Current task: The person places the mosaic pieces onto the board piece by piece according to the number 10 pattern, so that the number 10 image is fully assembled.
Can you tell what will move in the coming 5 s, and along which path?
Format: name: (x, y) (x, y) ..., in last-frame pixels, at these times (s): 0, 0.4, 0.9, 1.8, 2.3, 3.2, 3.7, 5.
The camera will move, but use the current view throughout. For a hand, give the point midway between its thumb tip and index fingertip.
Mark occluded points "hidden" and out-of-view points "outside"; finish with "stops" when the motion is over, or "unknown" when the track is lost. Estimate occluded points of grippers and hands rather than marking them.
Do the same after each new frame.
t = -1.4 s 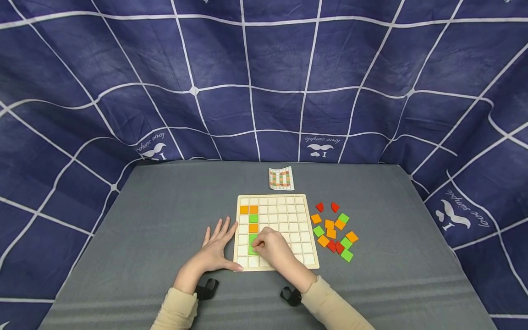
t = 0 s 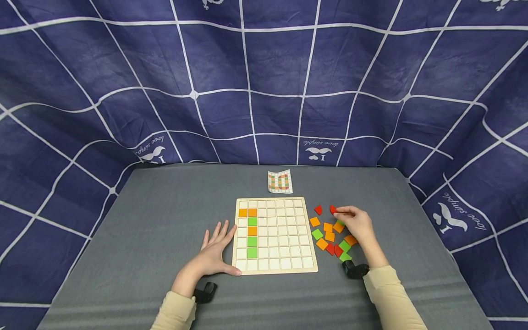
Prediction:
green square tile: (341, 223) (342, 219) (342, 221) (326, 215) (278, 224) (241, 249) stops
right hand: (334, 215) (340, 221) (341, 224) (327, 214) (277, 224) (237, 250) (236, 255) (314, 217)

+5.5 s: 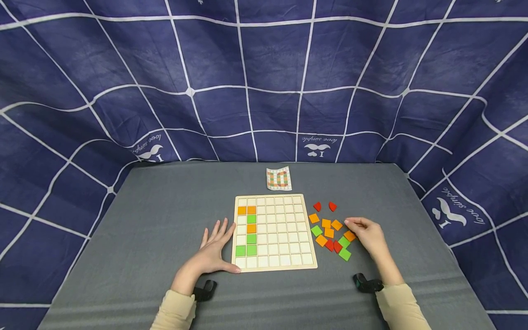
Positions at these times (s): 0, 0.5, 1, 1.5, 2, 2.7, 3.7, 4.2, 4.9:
orange square tile: (349, 236) (348, 237) (348, 234) (345, 228) (310, 227) (267, 242) (262, 250) stops
right hand: (346, 223) (348, 234) (348, 238) (343, 233) (309, 227) (261, 242) (258, 251) (263, 240) (324, 200)

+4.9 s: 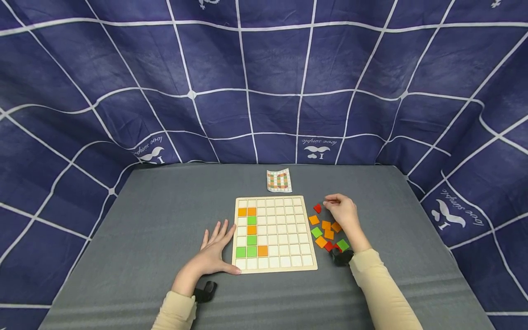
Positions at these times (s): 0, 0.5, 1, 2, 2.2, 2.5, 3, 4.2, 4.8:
red quarter-circle tile: (332, 207) (332, 206) (330, 205) (278, 204) (274, 208) stops
right hand: (324, 202) (331, 209) (328, 210) (277, 202) (271, 206) (269, 208) (268, 210) (315, 202) (333, 224)

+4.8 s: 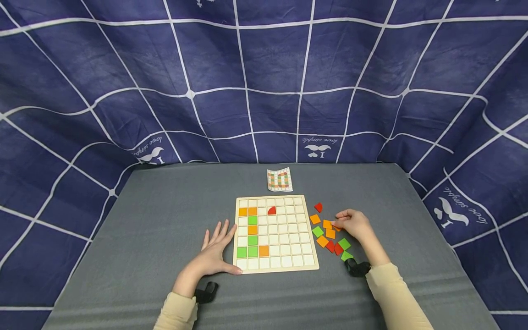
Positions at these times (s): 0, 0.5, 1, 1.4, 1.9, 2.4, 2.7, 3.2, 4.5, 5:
orange square tile: (337, 228) (338, 225) (327, 216) (302, 206) (284, 206) (281, 210) stops
right hand: (334, 223) (338, 231) (327, 219) (300, 206) (282, 205) (278, 208) (277, 210) (288, 204) (317, 209) (313, 202)

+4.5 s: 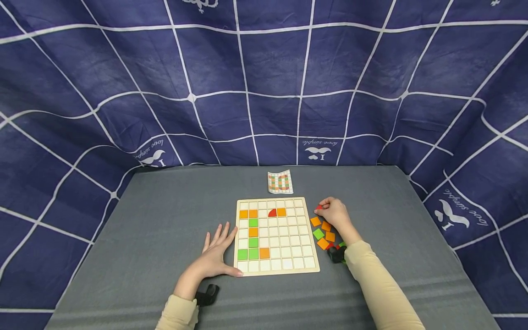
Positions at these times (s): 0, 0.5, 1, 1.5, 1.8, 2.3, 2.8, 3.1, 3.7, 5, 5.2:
red quarter-circle tile: (318, 207) (314, 201) (295, 205) (290, 211) stops
orange square tile: (326, 226) (326, 226) (326, 226) (326, 226) (326, 226) (326, 226) (326, 226) (326, 226) (327, 225) (303, 212) (296, 215)
right hand: (317, 211) (313, 204) (292, 204) (286, 211) (285, 211) (293, 207) (317, 206) (323, 215) (325, 228) (301, 211) (294, 214)

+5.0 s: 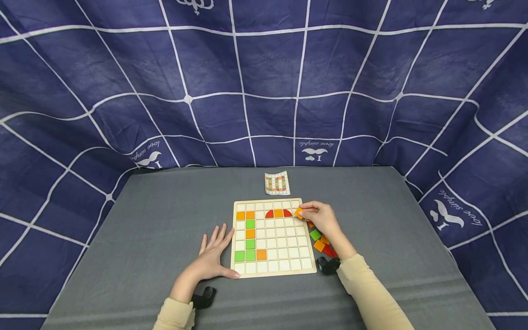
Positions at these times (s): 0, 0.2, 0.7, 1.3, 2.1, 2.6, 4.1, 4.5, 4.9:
orange square tile: (299, 213) (292, 216) (289, 221) stops
orange square tile: (310, 224) (310, 224) (310, 224) (310, 224) (310, 224) (311, 221) (307, 217) (293, 228) (290, 231)
right hand: (298, 212) (291, 215) (287, 221) (291, 216) (313, 214) (309, 223) (305, 217) (292, 229) (289, 232)

